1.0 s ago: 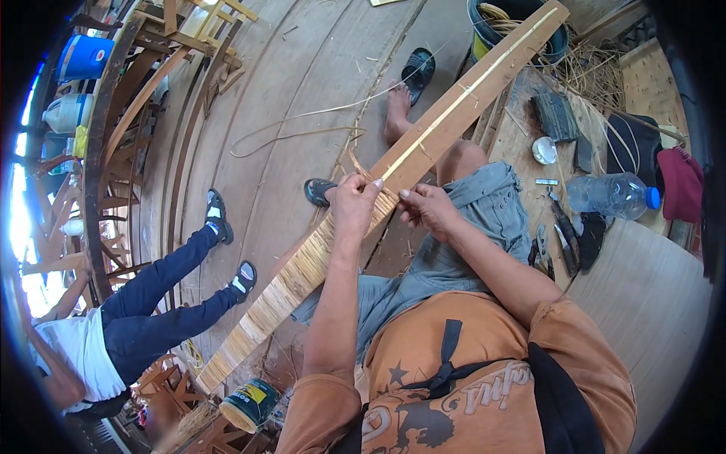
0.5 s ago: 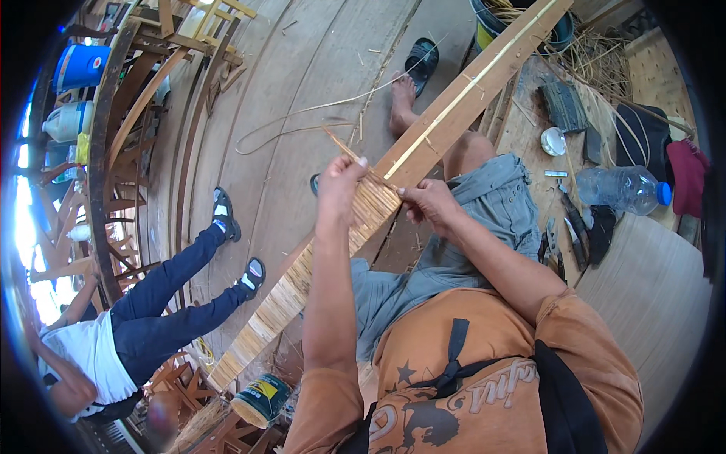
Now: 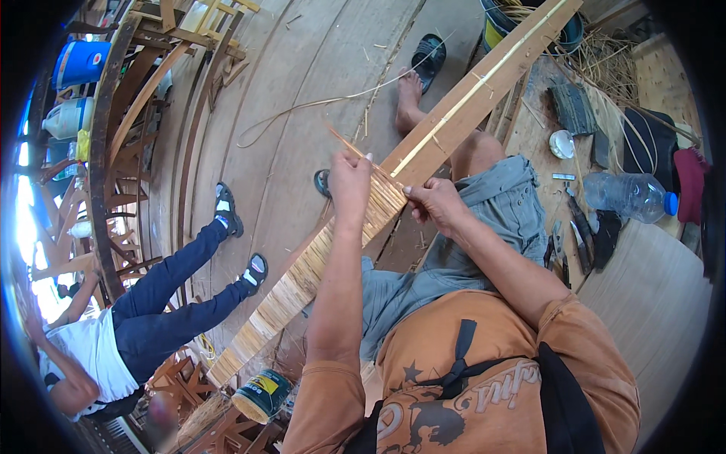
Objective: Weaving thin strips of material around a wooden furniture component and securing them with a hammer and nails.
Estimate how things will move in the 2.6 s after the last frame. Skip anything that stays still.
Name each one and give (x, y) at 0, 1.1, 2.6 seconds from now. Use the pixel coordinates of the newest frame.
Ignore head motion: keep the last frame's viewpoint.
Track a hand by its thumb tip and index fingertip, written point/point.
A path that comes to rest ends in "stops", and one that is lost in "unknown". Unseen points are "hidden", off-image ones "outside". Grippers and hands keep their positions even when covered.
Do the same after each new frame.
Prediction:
long wooden slat partly wrapped with woven strips: (388, 185) (419, 132) (408, 152)
thin tan weaving strip: (370, 163) (416, 126) (403, 119)
left hand: (363, 162)/(355, 157) (413, 169)/(426, 132) (419, 172)/(430, 138)
right hand: (404, 190)/(411, 198) (433, 133)/(434, 146) (543, 177)/(544, 172)

